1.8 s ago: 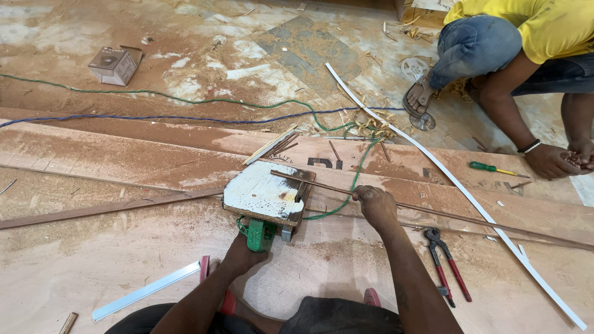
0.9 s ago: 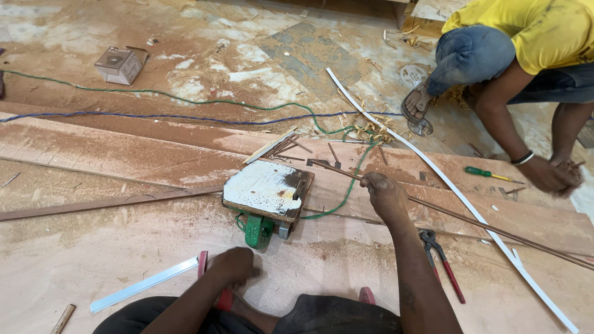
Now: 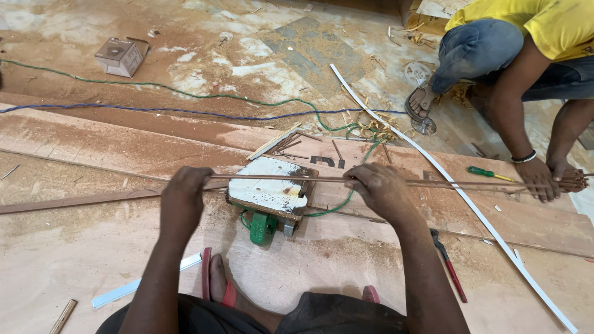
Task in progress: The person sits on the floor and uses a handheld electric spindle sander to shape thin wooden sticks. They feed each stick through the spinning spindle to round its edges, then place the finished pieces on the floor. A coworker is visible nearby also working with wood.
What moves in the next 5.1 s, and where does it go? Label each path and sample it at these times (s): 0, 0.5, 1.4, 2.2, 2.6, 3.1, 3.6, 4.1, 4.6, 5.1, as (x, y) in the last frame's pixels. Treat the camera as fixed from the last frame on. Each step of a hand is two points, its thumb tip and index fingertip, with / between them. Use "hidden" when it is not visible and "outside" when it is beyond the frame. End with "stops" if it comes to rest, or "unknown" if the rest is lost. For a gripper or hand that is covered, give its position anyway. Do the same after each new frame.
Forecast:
bunch of thin wooden sticks: (381, 181) (373, 179) (409, 213) (419, 213) (419, 211) (423, 211) (409, 210) (400, 205) (416, 210) (427, 203)
left hand: (203, 177)/(211, 173) (206, 177)/(211, 170) (266, 254)/(261, 234) (265, 248)/(262, 235) (267, 249)/(260, 231) (268, 249)/(261, 232) (268, 248)/(260, 229) (268, 250)/(262, 230) (269, 249)/(261, 231) (257, 274)/(252, 257)
right hand: (347, 183)/(349, 176) (348, 179)/(349, 174) (374, 202)/(372, 203) (384, 204)/(384, 206) (385, 205)/(384, 205) (385, 201)/(384, 203) (359, 194)/(356, 191) (350, 193)/(348, 193) (353, 193)/(352, 194) (364, 175)/(366, 172)

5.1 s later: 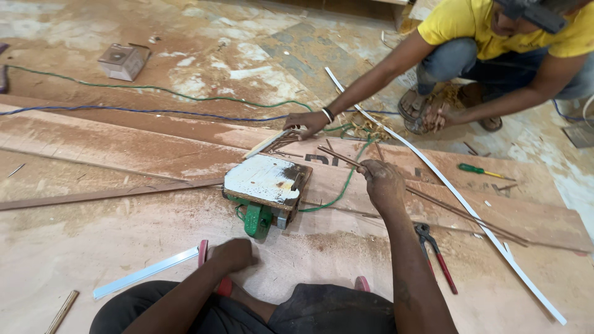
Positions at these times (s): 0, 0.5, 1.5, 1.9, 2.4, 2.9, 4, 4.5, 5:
bunch of thin wooden sticks: (420, 194) (374, 191) (402, 178) (367, 181) (367, 192) (378, 195) (368, 189) (356, 188) (364, 190)
left hand: (258, 267)/(252, 251) (239, 182)/(249, 183) (200, 194)/(203, 198) (264, 244)/(257, 227) (267, 244)/(258, 230) (269, 244)/(257, 223) stops
right hand: (360, 169)/(362, 166) (294, 195)/(290, 182) (338, 169)/(341, 167) (370, 183)/(365, 185) (368, 194)/(366, 195) (380, 197)/(378, 199) (371, 187)/(364, 188) (347, 189)/(342, 186) (338, 187)/(339, 187)

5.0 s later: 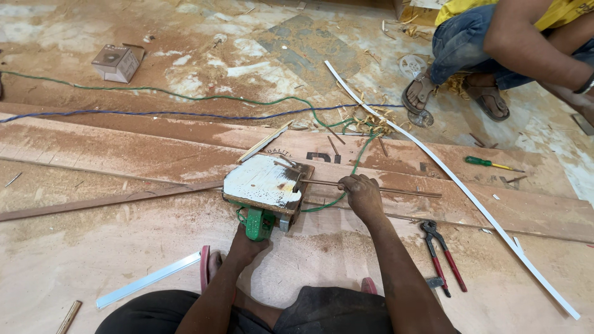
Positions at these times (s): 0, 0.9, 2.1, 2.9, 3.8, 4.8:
green power tool with white top plate: (265, 189) (277, 191) (277, 191) (277, 191) (277, 191) (281, 183)
bunch of thin wooden sticks: (368, 188) (385, 160) (324, 155) (337, 146) (287, 157) (364, 153)
left hand: (269, 242)/(255, 221) (277, 217)/(271, 216) (243, 146)/(244, 144) (299, 247)/(295, 233) (249, 162)/(259, 158) (284, 234)/(271, 213)
right hand: (341, 186)/(342, 186) (348, 156)/(347, 151) (336, 160)/(342, 152) (361, 156)/(362, 151) (357, 162)/(351, 153) (396, 168)/(384, 166)

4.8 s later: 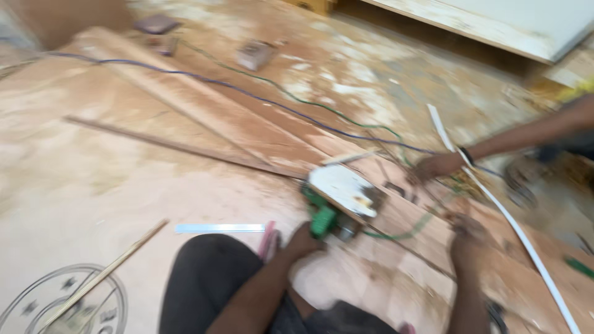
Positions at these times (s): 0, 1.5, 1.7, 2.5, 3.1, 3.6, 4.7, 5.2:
green power tool with white top plate: (340, 199) (332, 191) (328, 194) (332, 205) stops
bunch of thin wooden sticks: (432, 199) (269, 196) (271, 193) (404, 214) (399, 216) (395, 214) (391, 215) (403, 209)
left hand: (326, 247)/(321, 224) (324, 240)/(321, 227) (323, 234)/(319, 222) (321, 253)/(318, 243) (319, 253)/(315, 240) (319, 251)/(314, 236) (319, 250)/(314, 240) (323, 251)/(319, 240)
right hand: (462, 225)/(450, 220) (307, 181)/(305, 178) (318, 180)/(316, 177) (440, 245)/(436, 244) (440, 245)/(438, 241) (438, 244)/(436, 241) (444, 248)/(438, 241) (428, 230)/(424, 230)

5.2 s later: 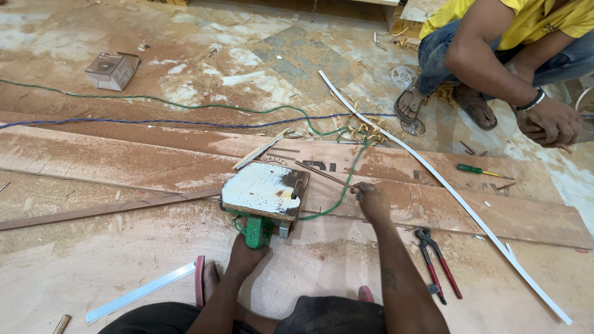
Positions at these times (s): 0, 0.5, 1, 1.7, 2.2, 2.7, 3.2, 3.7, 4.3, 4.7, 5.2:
green power tool with white top plate: (264, 197) (263, 188) (263, 185) (264, 184) (264, 185) (263, 186) (261, 190) (275, 172) stops
bunch of thin wooden sticks: (329, 176) (304, 167) (300, 165) (320, 157) (309, 165) (313, 164) (339, 179) (404, 114) (430, 101) (379, 104) (317, 157)
left hand: (268, 248)/(261, 238) (274, 237)/(266, 224) (273, 234)/(268, 223) (274, 232)/(270, 224) (274, 233)/(269, 223) (274, 236)/(267, 223) (270, 240)/(259, 235) (389, 130)/(393, 121) (405, 97)/(407, 97) (365, 108)/(364, 106) (264, 244)/(248, 231)
right hand: (355, 188)/(353, 189) (333, 177)/(332, 177) (325, 169)/(326, 168) (332, 166)/(328, 159) (321, 170)/(320, 165) (330, 172)/(326, 166) (350, 174)/(348, 177) (405, 121)/(405, 115) (434, 105)/(437, 97) (387, 110)/(387, 104) (336, 164)/(338, 166)

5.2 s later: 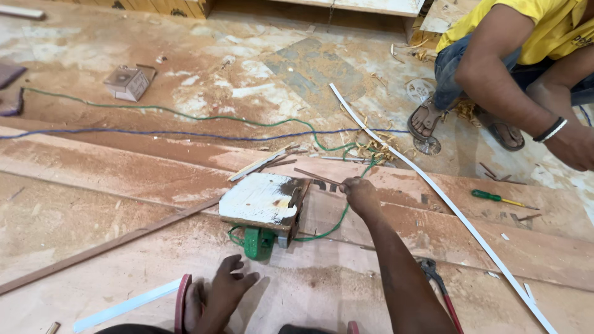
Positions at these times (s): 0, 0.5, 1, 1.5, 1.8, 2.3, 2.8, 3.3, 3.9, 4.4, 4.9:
green power tool with white top plate: (263, 207) (259, 211) (260, 210) (264, 210) (265, 212) (277, 210) (277, 210) (277, 210) (286, 222) (293, 247) (299, 255)
bunch of thin wooden sticks: (321, 178) (303, 191) (295, 190) (294, 191) (318, 200) (274, 273) outside outside outside outside hidden
long flat brown wooden strip: (110, 245) (110, 245) (110, 245) (110, 245) (110, 245) (110, 245) (110, 245) (110, 245) (31, 267) (26, 222) outside
left hand: (259, 269)/(243, 253) (277, 263)/(261, 240) (276, 261)/(258, 237) (276, 260)/(260, 239) (277, 262)/(263, 241) (256, 261)/(273, 260) outside/(17, 333) (75, 312)/(67, 300) (87, 246)/(95, 241) (55, 192)/(64, 186) outside
right hand: (341, 186)/(344, 187) (326, 193)/(330, 195) (318, 194)/(321, 195) (320, 193)/(320, 195) (325, 203)/(329, 204) (284, 274)/(288, 271) outside/(36, 316) (262, 265)/(276, 258) (275, 253)/(294, 244) (283, 284)/(296, 278) (290, 287)/(302, 281)

